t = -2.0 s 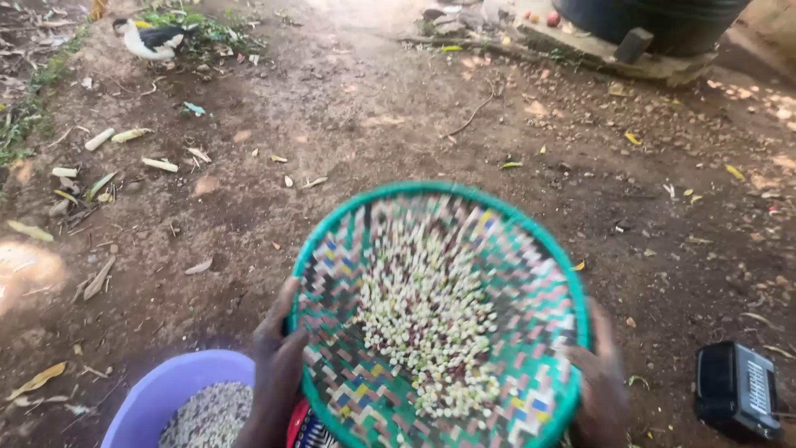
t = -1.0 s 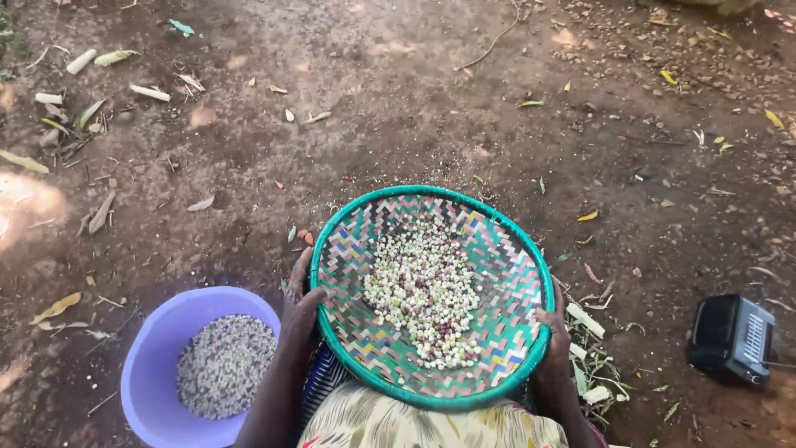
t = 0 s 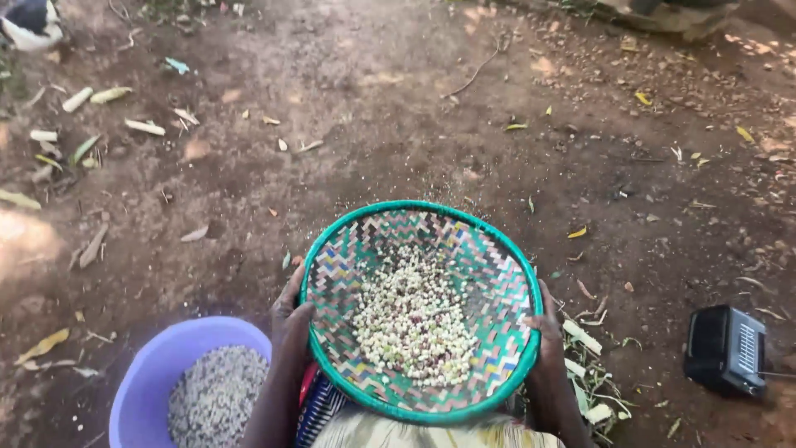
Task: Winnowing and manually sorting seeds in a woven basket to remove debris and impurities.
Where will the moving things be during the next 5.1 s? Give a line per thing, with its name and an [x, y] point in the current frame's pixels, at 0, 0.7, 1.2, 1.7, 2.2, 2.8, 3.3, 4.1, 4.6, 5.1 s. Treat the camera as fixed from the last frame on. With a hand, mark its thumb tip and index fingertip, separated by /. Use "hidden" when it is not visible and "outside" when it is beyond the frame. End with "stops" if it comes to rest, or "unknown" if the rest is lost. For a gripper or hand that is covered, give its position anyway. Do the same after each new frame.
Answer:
green-rimmed woven basket: [420, 311] [447, 295] [425, 324] [425, 313] [447, 268] [420, 321] [413, 306] [413, 301] stops
handful of seeds: hidden hidden hidden hidden hidden hidden hidden hidden [443, 329] [440, 303]
left hand: [310, 317]/[306, 266] [299, 328]/[280, 252] [316, 330]/[310, 284] [320, 330]/[310, 278] [303, 323]/[279, 263] [312, 342]/[299, 294] [316, 334]/[294, 290] [316, 335]/[297, 287] [392, 294]/[396, 263] [385, 297]/[411, 280]
right hand: [531, 324]/[532, 281] [593, 355]/[589, 332] [532, 337]/[537, 295] [530, 338]/[537, 293] [583, 343]/[580, 331] [526, 351]/[533, 302] [470, 322]/[470, 299] [414, 410]/[405, 388] [446, 304]/[435, 307] [478, 281]/[445, 264]

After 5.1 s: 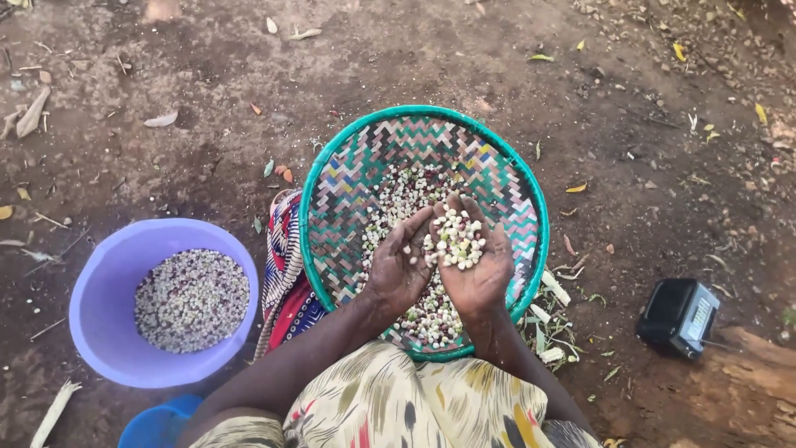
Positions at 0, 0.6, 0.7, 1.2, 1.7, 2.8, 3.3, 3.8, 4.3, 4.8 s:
handful of seeds: [456, 239] [421, 252] [418, 251] [392, 243] [240, 284] hidden hidden hidden hidden hidden
left hand: [398, 222]/[427, 207] [399, 223]/[428, 208] [397, 222]/[427, 207] [371, 217]/[401, 199] [211, 274]/[225, 250] [424, 280]/[431, 263] [405, 301]/[414, 278] [410, 331]/[418, 270] [409, 324]/[422, 283] [414, 311]/[416, 286]
right hand: [501, 224]/[470, 200] [518, 253]/[472, 202] [516, 255]/[479, 207] [447, 280]/[455, 252] [434, 292]/[450, 269] [435, 282]/[437, 278] [438, 278]/[437, 275] [472, 312]/[478, 262] [435, 321]/[435, 278] [431, 312]/[427, 283]

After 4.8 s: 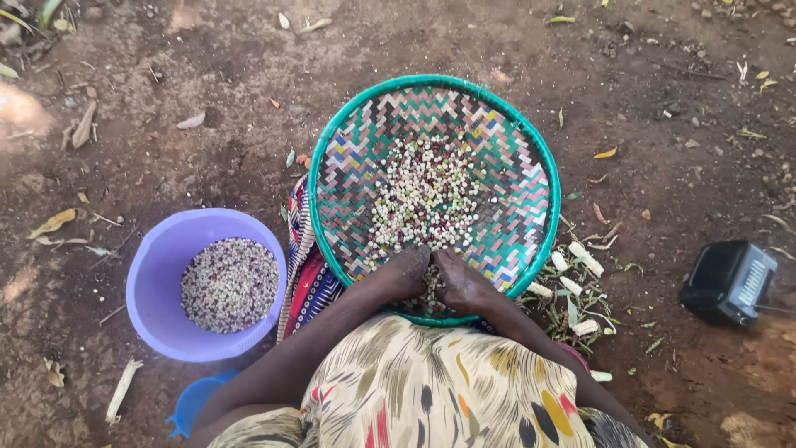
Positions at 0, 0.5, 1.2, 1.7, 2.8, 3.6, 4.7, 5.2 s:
handful of seeds: hidden hidden [478, 228] [467, 234] [439, 241] [480, 233] [385, 240] [237, 286]
left hand: [422, 289]/[423, 264] [453, 265]/[474, 233] [421, 217]/[444, 199] [413, 212]/[446, 196] [411, 226]/[440, 190] [411, 222]/[441, 200] [363, 218]/[385, 196] [207, 283]/[216, 258]
right hand: [437, 290]/[433, 261] [451, 230]/[442, 237] [519, 208]/[492, 192] [539, 211]/[493, 183] [474, 226]/[447, 207] [520, 214]/[491, 187] [464, 254]/[472, 230] [472, 259]/[477, 235]

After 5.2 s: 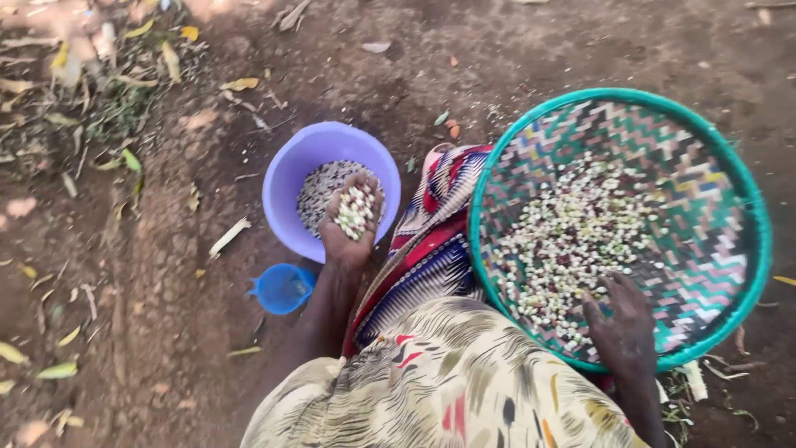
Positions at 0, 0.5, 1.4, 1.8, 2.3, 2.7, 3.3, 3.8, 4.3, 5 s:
handful of seeds: hidden hidden hidden hidden [567, 283] [616, 276] [632, 281] [583, 269] [591, 287] [604, 272]
left hand: [335, 195]/[352, 177] [440, 196]/[439, 166] [513, 295]/[534, 263] [514, 303]/[520, 288] [545, 285]/[559, 266] [637, 259]/[666, 244] [577, 231]/[615, 228] [568, 230]/[607, 229] [605, 266]/[659, 259] [569, 227]/[603, 225]
right hand: [586, 302]/[603, 282] [574, 296]/[590, 273] [543, 296]/[547, 257] [526, 322]/[544, 289] [587, 261]/[561, 253] [626, 264]/[611, 249] [744, 322]/[706, 262] [698, 301]/[683, 262] [604, 274]/[586, 255] [695, 296]/[668, 240]

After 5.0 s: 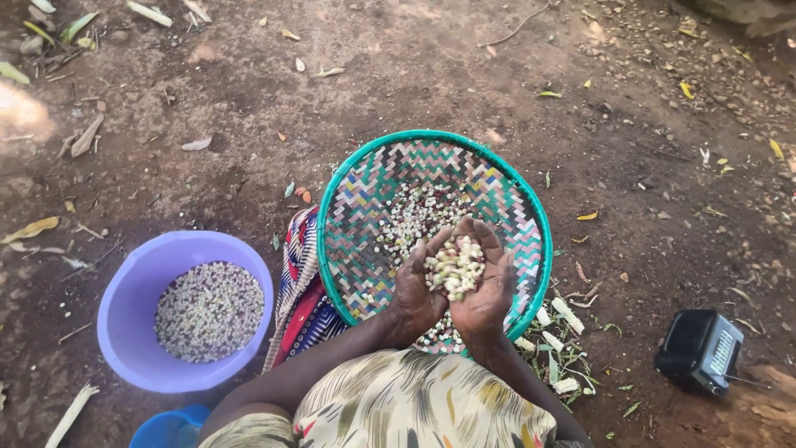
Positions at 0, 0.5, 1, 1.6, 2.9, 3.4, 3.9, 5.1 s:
handful of seeds: [455, 266] [426, 265] [351, 268] hidden hidden hidden hidden hidden
handful of seeds: hidden hidden hidden hidden hidden [430, 299] [437, 275] [463, 250]
left hand: [419, 241]/[445, 229] [404, 239]/[431, 226] [326, 246]/[348, 228] [234, 270]/[212, 261] [413, 266]/[416, 250] [415, 327]/[421, 285] [431, 299]/[432, 278] [434, 229]/[460, 217]
right hand: [511, 259]/[479, 224] [483, 262]/[493, 237] [486, 278]/[490, 258] [490, 264]/[492, 245] [447, 248]/[435, 238] [435, 320]/[434, 272] [436, 272]/[434, 260] [563, 244]/[528, 201]

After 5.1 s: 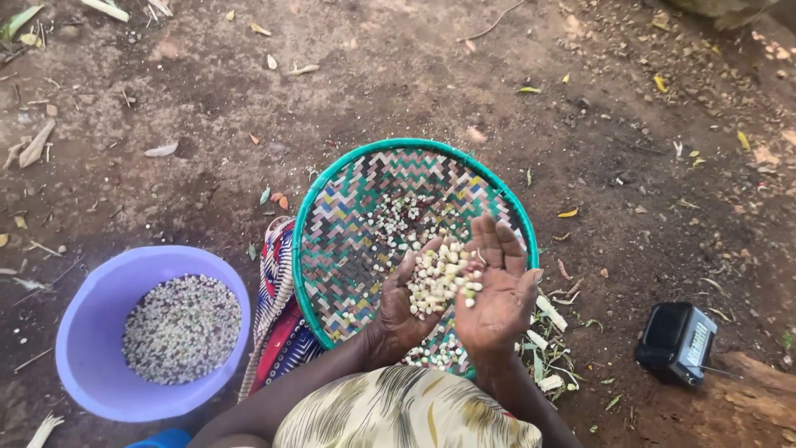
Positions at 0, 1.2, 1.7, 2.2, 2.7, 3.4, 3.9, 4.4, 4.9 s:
handful of seeds: [440, 277] [445, 296] [460, 285] [455, 284] [423, 289] [338, 284] [365, 289] [340, 297] [184, 321]
left hand: [409, 253]/[437, 238] [419, 274]/[466, 254] [400, 262]/[428, 241] [399, 258]/[433, 243] [396, 258]/[428, 243] [308, 261]/[338, 235] [334, 261]/[367, 240] [307, 268]/[339, 248] [149, 324]/[159, 291]
right hand: [544, 276]/[507, 228] [462, 280]/[441, 263] [490, 266]/[470, 249] [521, 275]/[481, 242] [498, 288]/[491, 252] [478, 309]/[483, 289] [378, 314]/[367, 304] [462, 297]/[465, 293] [589, 336]/[590, 331]

